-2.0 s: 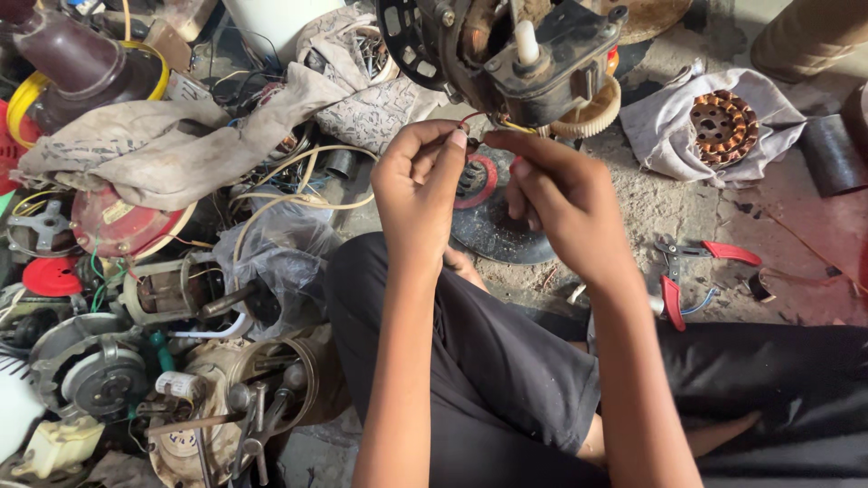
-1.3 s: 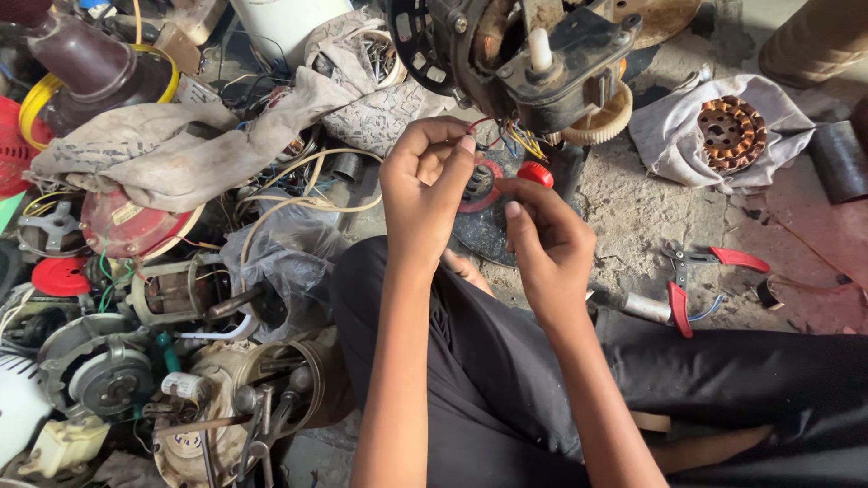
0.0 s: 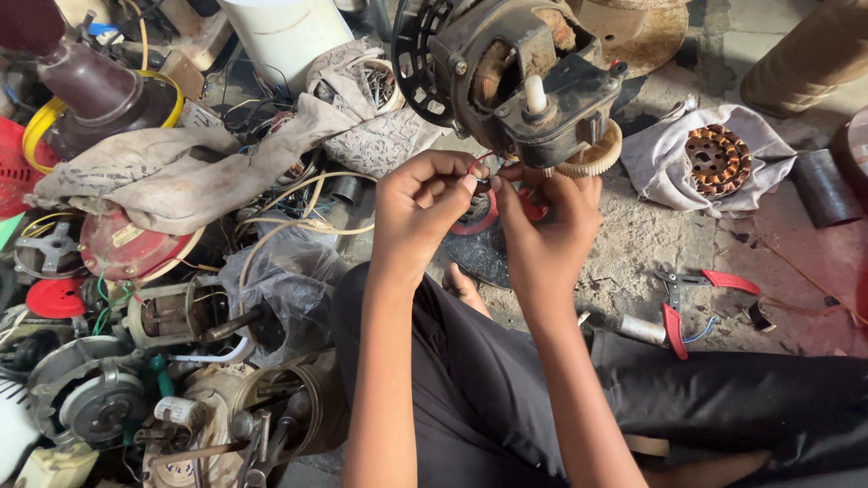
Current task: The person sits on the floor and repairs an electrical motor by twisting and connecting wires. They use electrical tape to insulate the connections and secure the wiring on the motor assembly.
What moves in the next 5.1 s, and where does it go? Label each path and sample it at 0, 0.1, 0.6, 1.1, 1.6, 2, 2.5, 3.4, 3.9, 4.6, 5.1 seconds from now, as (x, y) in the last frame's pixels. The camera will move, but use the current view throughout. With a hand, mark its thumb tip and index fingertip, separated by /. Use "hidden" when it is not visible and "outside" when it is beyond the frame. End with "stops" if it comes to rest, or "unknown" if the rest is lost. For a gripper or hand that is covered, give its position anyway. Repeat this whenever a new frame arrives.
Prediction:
beige masking tape roll: (647, 445) (647, 445) (647, 445) (647, 445) (647, 445) (647, 445) (647, 445) (656, 449) (622, 427) (697, 421) hidden
left hand: (470, 180)/(471, 173) (470, 182)/(471, 174) (475, 186)/(475, 181) (484, 192)/(485, 175) (493, 193)/(492, 181) (471, 156)/(472, 150) (474, 250)/(477, 238) (669, 461)/(684, 425) (624, 419)/(634, 402) (732, 424)/(748, 411) (634, 405)/(646, 386)
right hand: (497, 185)/(512, 174) (500, 188)/(511, 178) (497, 192)/(500, 174) (517, 219)/(524, 192) (683, 349)/(689, 337) (679, 343)/(694, 321) (689, 427)/(709, 419) outside/(665, 480) (732, 347)/(771, 323) (767, 421)/(747, 403) outside

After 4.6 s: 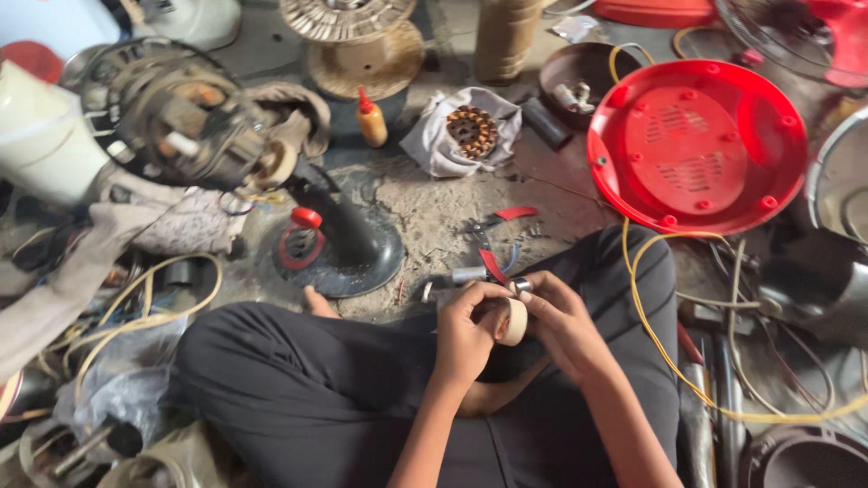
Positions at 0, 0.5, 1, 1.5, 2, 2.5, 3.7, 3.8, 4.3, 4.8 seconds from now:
blue electrical tape roll: hidden hidden hidden hidden outside (340, 461) (447, 432) (443, 441) (437, 469) (426, 457)
left hand: (507, 308)/(509, 294) (434, 328)/(435, 311) (373, 380)/(366, 359) (418, 439)/(398, 421) (416, 405)/(396, 391) (364, 423)/(366, 403) (441, 460)/(447, 437) (445, 479)/(450, 456) outside/(453, 460) outside/(443, 475)
right hand: (527, 295)/(518, 290) (644, 419)/(591, 389) (618, 316)/(620, 251) (403, 392)/(408, 372) outside (346, 484)/(314, 456) (470, 440)/(448, 398) (476, 447)/(453, 404) (498, 474)/(484, 427) (482, 449)/(472, 421)

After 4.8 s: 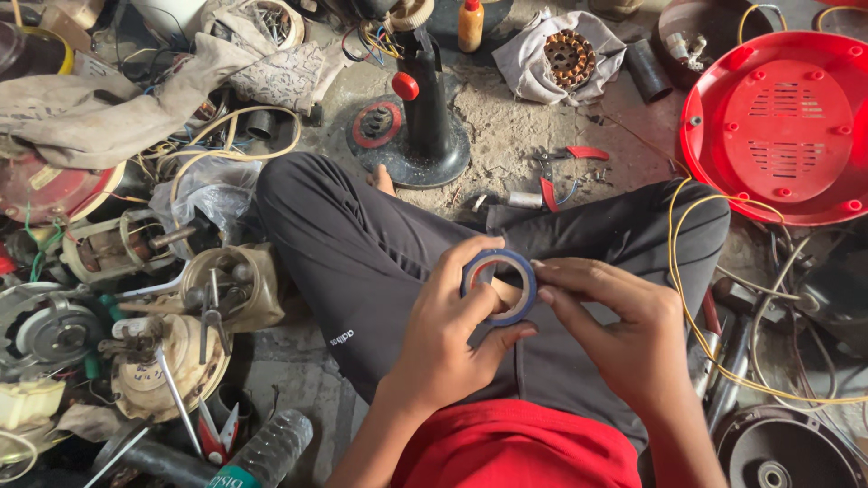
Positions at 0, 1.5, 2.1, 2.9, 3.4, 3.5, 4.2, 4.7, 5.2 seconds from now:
blue electrical tape roll: (498, 286) (439, 269) (438, 275) (429, 283) (425, 266) (428, 260) (471, 251) (475, 246) (493, 256)
left hand: (535, 330)/(514, 298) (461, 289)/(435, 287) (461, 298)/(445, 279) (453, 300)/(437, 284) (431, 284)/(425, 266) (437, 286)/(418, 263) (455, 270)/(450, 257) (468, 242)/(452, 239) (469, 269)/(455, 220)
right hand: (548, 294)/(546, 269) (477, 281)/(472, 265) (472, 277)/(471, 270) (461, 283)/(461, 279) (444, 279)/(436, 275) (448, 282)/(435, 278) (499, 273)/(481, 274) (494, 269)/(490, 259) (514, 271)/(499, 270)

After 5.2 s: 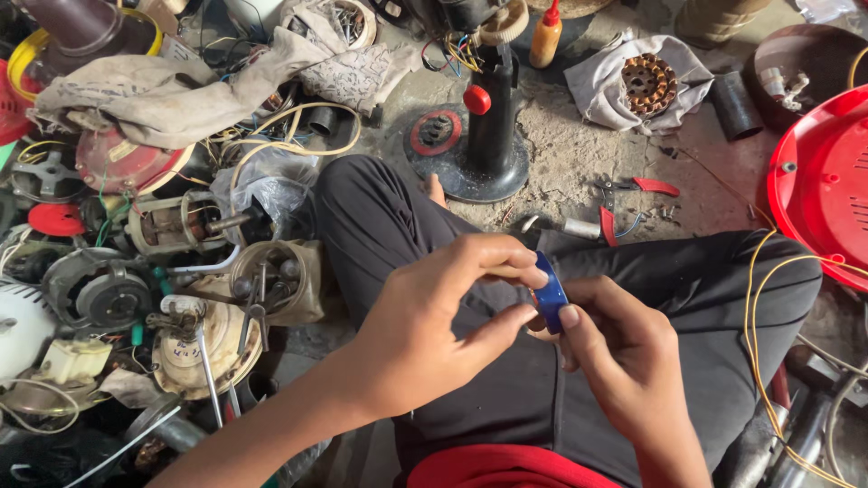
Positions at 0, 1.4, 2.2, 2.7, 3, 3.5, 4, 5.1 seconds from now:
blue electrical tape roll: (548, 293) (562, 279) (548, 272) (520, 304) (528, 292) (558, 266) (701, 103) (634, 189)
left hand: (524, 306)/(518, 254) (565, 315)/(547, 268) (543, 286)/(539, 269) (463, 182)/(449, 182) (439, 188)/(432, 190) (457, 195)/(414, 145) (530, 278)/(515, 208) (580, 220)/(569, 241)
right hand: (566, 310)/(549, 305) (570, 305)/(562, 298) (557, 291)/(552, 288) (541, 347)/(534, 337) (560, 297)/(556, 306) (571, 281)/(567, 230) (699, 169)/(630, 126) (607, 225)/(570, 184)

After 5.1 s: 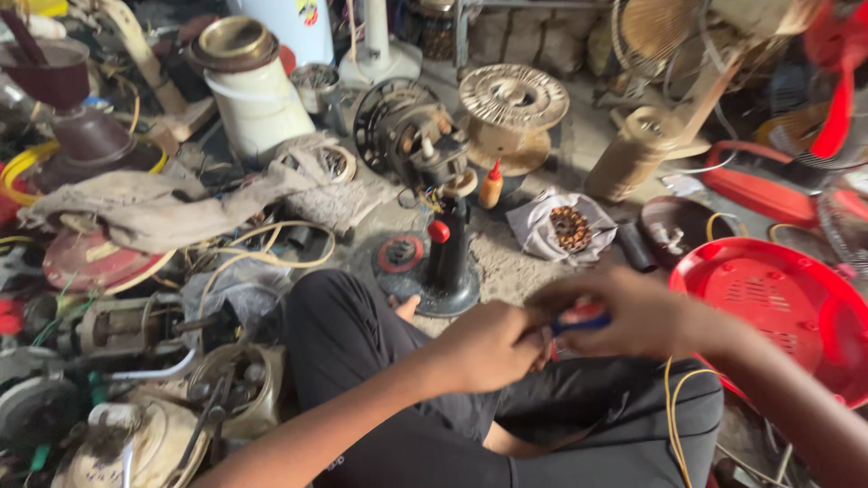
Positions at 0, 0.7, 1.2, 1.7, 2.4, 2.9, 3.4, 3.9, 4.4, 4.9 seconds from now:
blue electrical tape roll: (580, 317) (533, 301) (512, 294) (511, 286) (511, 276) stops
piece of blue tape: hidden hidden (474, 332) (441, 278) (430, 210) (435, 211) (430, 211) stops
left hand: (541, 340)/(533, 358) (482, 383)/(497, 396) (440, 319)/(484, 329) (402, 259)/(458, 275) (432, 222)/(428, 214) (434, 220)/(433, 212) (440, 221)/(428, 206) (416, 200)/(414, 198) (413, 205)/(416, 208) (414, 207)/(419, 210)
right hand: (562, 346)/(532, 310) (510, 437)/(503, 445) (510, 303)/(517, 261) (480, 285)/(481, 265) (466, 292)/(471, 287) (456, 308)/(460, 304) (440, 269)/(445, 266) (418, 235)/(420, 227) (431, 208)/(431, 196) (429, 207)/(431, 196)

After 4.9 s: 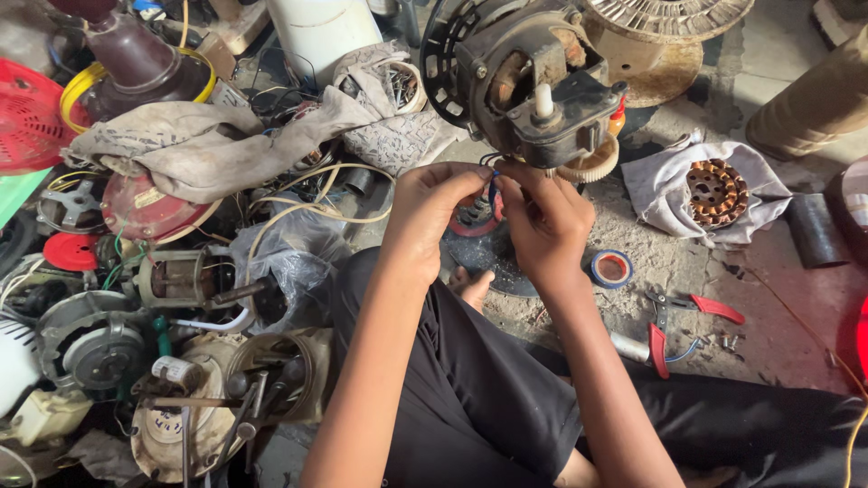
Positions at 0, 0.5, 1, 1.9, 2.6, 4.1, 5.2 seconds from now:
piece of blue tape: (494, 186) (489, 175) (502, 176) (496, 187) (492, 185) (481, 172) (508, 182)
left hand: (478, 177)/(486, 178) (475, 179)/(483, 169) (488, 191)/(488, 167) (499, 200)/(464, 192) (501, 198)/(467, 190) (490, 194)/(453, 167) (474, 183)/(499, 179)
right hand: (501, 181)/(505, 165) (508, 187)/(512, 174) (512, 190)/(520, 182) (530, 208)/(538, 174) (530, 206)/(519, 177) (506, 184)/(503, 162) (527, 203)/(529, 177)

